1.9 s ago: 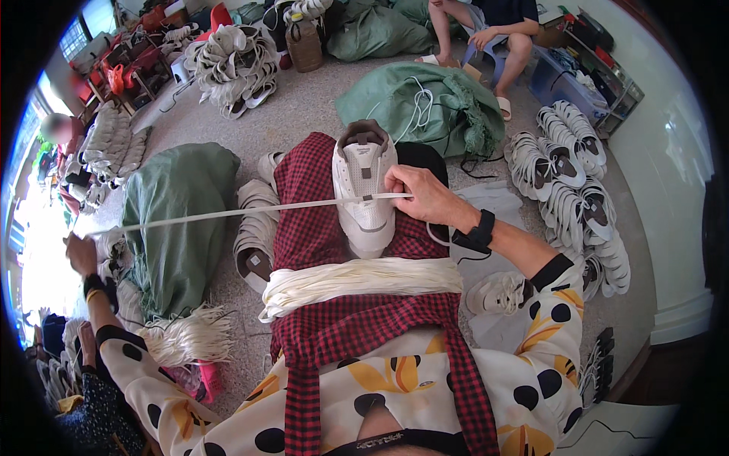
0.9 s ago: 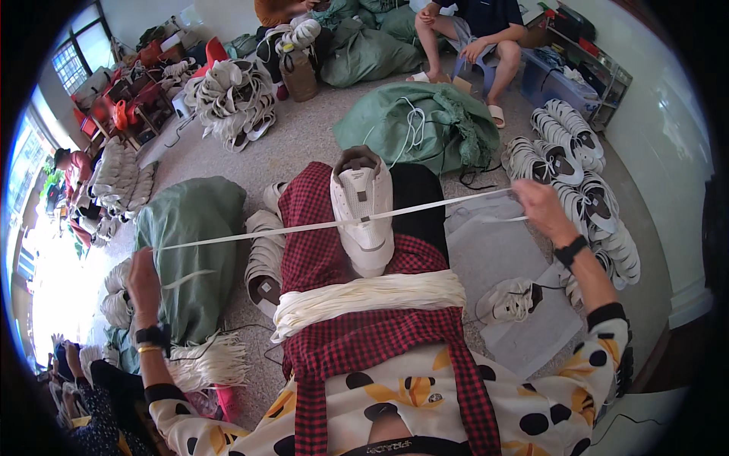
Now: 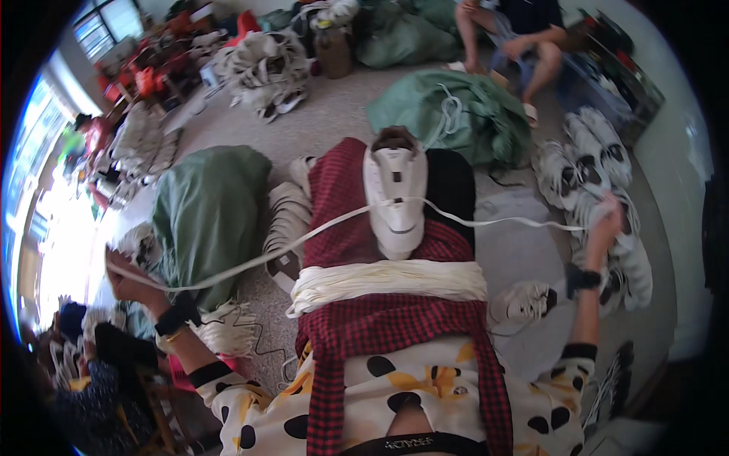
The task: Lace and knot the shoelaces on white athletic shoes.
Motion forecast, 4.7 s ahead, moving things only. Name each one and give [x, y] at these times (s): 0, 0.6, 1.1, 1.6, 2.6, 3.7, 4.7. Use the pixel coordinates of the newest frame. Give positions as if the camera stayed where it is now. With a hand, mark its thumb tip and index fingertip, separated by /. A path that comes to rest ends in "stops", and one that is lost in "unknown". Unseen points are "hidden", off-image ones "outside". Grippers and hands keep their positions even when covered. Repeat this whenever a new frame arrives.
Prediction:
left hand: [115, 252]/[110, 246] [371, 198]/[369, 196] [367, 200]/[365, 200] [377, 208]/[370, 206] [369, 210]/[376, 199] [402, 179]/[396, 181] [404, 159]/[410, 171]
right hand: [605, 205]/[605, 193] [420, 202]/[419, 200] [417, 200]/[423, 194] [415, 201]/[421, 195] [423, 199]/[418, 195] [408, 154]/[405, 166] [413, 151]/[407, 147]

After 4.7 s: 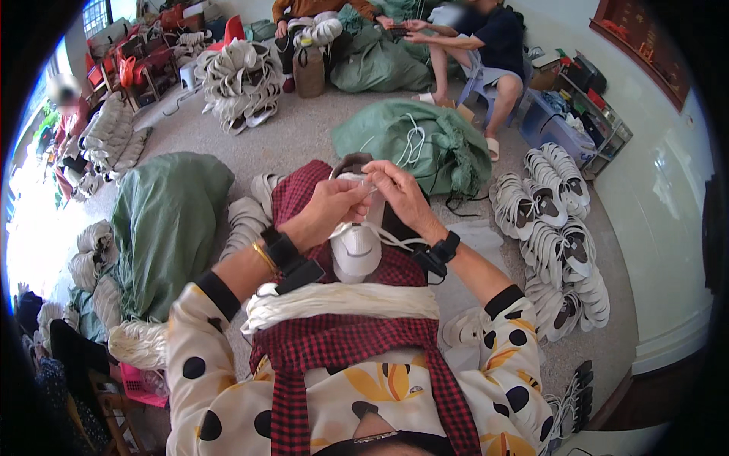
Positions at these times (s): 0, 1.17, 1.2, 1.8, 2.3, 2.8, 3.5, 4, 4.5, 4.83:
flat white shoelace: [358, 226] [354, 226] [355, 225] [357, 224] [352, 224] [352, 224] [355, 227] [346, 197] stops
left hand: [364, 182]/[369, 194] outside outside [333, 161]/[320, 148] [308, 230]/[301, 231] [303, 212]/[313, 223] [354, 273]/[361, 255] [340, 223]/[340, 219] [360, 253]/[361, 242] [363, 262]/[366, 247]
right hand: [374, 176]/[368, 171] [395, 219]/[402, 233] [394, 216]/[402, 232] [366, 162]/[367, 177] [358, 165]/[361, 183] [354, 167]/[360, 186] [338, 147]/[344, 152] [355, 171]/[357, 173] [355, 160]/[354, 174] [354, 160]/[354, 176]

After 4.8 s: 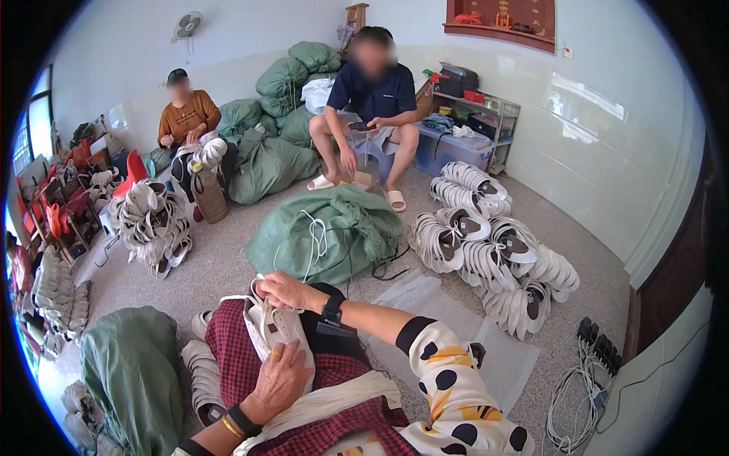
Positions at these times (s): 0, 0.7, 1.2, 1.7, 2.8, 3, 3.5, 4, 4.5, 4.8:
flat white shoelace: [268, 319] [267, 320] [268, 321] [267, 323] [269, 321] [270, 317] [271, 324] [233, 357] [279, 341] [281, 338]
left hand: [307, 371]/[304, 358] [306, 377]/[303, 357] [306, 378]/[304, 356] [305, 378]/[303, 356] [308, 376]/[305, 357] [308, 372]/[304, 354] [312, 373]/[304, 367] [258, 334]/[258, 330] [279, 344]/[280, 337] [281, 351]/[277, 339]
right hand: [261, 286]/[267, 299] [256, 288]/[264, 300] [263, 298]/[265, 300] [265, 305]/[261, 299] [256, 292]/[264, 304] [258, 289]/[265, 299] [232, 238]/[235, 248] [170, 260]/[188, 293] [335, 183]/[325, 206] [322, 175]/[314, 199]

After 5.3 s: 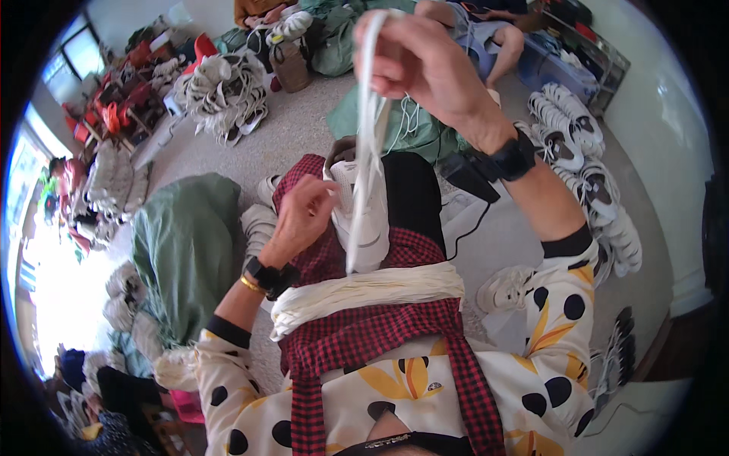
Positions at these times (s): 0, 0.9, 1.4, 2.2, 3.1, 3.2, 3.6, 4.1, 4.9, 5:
flat white shoelace: [363, 188] [357, 202] [341, 209] [369, 198] [360, 201] [358, 201] [350, 190] [332, 197] [359, 204] [354, 205]
left hand: [332, 200]/[337, 193] [388, 183]/[390, 180] [348, 170]/[351, 164] [214, 188]/[226, 186] [236, 194]/[245, 198] [264, 220]/[255, 220] [348, 205]/[344, 200] [379, 196]/[381, 182] [167, 237]/[173, 232] [182, 228]/[185, 222]
right hand: [390, 19]/[367, 51] outside outside [478, 88]/[481, 90] [357, 167]/[384, 185] [348, 155]/[378, 172] [337, 155]/[354, 164] [356, 146]/[375, 157] [435, 169]/[439, 176] [421, 166]/[420, 166]

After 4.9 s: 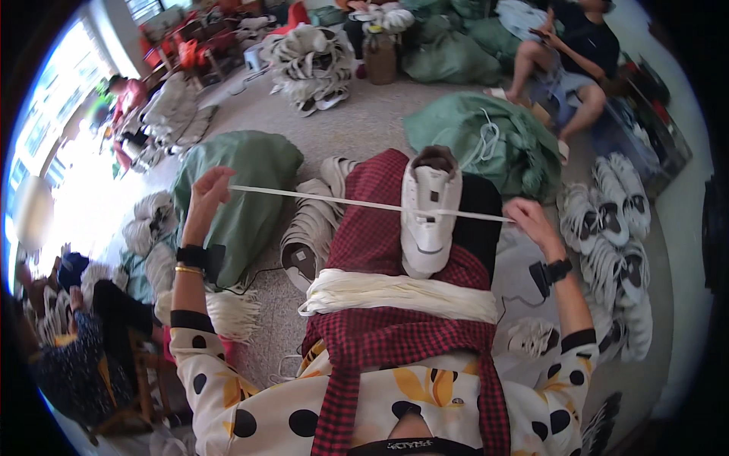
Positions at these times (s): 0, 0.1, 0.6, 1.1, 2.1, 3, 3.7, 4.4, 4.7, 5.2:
flat white shoelace: [428, 212] [423, 211] [429, 217] [435, 208] [390, 217] [413, 214] [414, 216] [409, 218] [415, 219] [415, 219]
left hand: [226, 178]/[234, 176] [245, 175]/[250, 171] [404, 215]/[397, 214] [156, 164]/[119, 141] [327, 39]/[319, 8] [194, 166]/[177, 148] [197, 178]/[185, 170] [308, 37]/[286, 16] [384, 17]/outside [287, 107]/[277, 94]
right hand: [506, 204]/[507, 212] [496, 197]/[494, 197] [443, 210]/[459, 216] [454, 205]/[473, 214] [430, 219]/[435, 218] [456, 178]/[456, 194] [459, 193]/[459, 191] [450, 184]/[451, 191] [461, 188]/[462, 200] [458, 182]/[460, 196]

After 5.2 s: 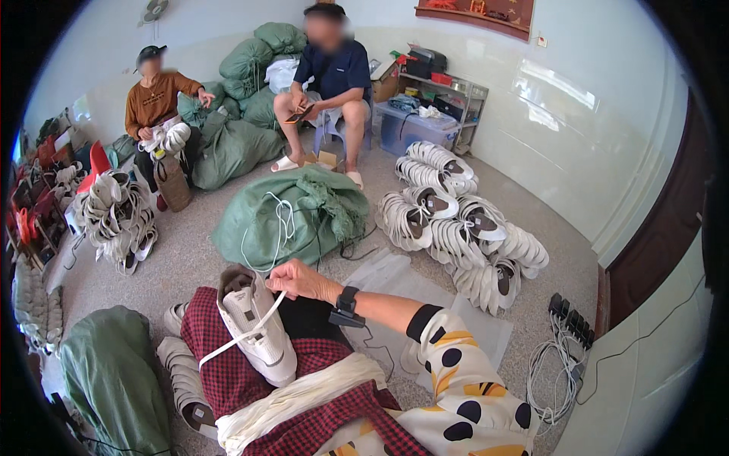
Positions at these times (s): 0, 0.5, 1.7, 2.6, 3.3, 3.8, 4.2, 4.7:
flat white shoelace: [253, 332] [261, 320] [267, 307] [257, 323] [243, 339] [260, 317] [256, 325] [256, 325]
left hand: [107, 279]/[95, 267] [119, 336]/[101, 315] [260, 316]/[246, 324] [176, 348]/[179, 338] unknown
right hand: [265, 280]/[275, 290] [275, 275]/[284, 285] [270, 302]/[291, 298] [297, 300]/[293, 295] [461, 113]/[451, 102] unknown

